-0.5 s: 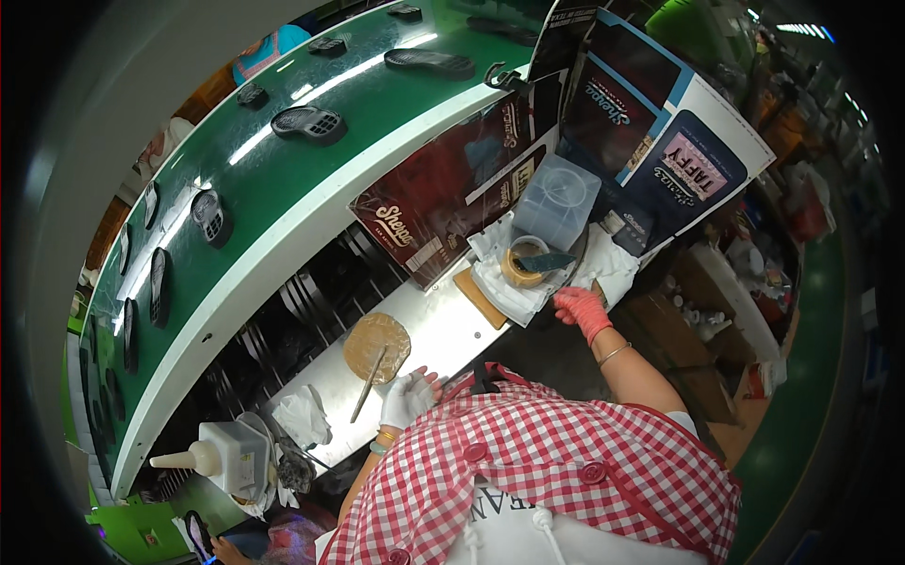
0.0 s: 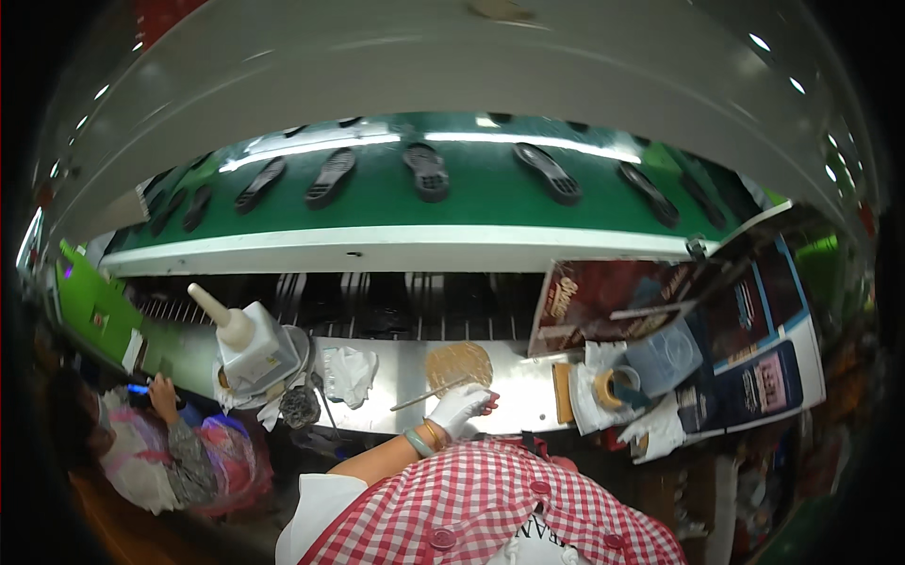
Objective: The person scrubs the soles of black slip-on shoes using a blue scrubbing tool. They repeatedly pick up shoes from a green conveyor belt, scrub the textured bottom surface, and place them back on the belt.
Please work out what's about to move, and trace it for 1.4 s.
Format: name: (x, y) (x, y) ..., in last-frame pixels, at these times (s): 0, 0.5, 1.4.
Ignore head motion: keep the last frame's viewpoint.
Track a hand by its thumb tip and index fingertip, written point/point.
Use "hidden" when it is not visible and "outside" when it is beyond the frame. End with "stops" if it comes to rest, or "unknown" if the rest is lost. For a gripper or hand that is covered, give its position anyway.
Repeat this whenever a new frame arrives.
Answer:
black shoe sole: (331, 175) (331, 168) (272, 181)
left hand: (488, 393)/(493, 397) (343, 176)/(320, 165) (268, 196)/(258, 182)
right hand: (539, 461)/(545, 467) (576, 400)/(582, 405) (517, 464)/(520, 468)

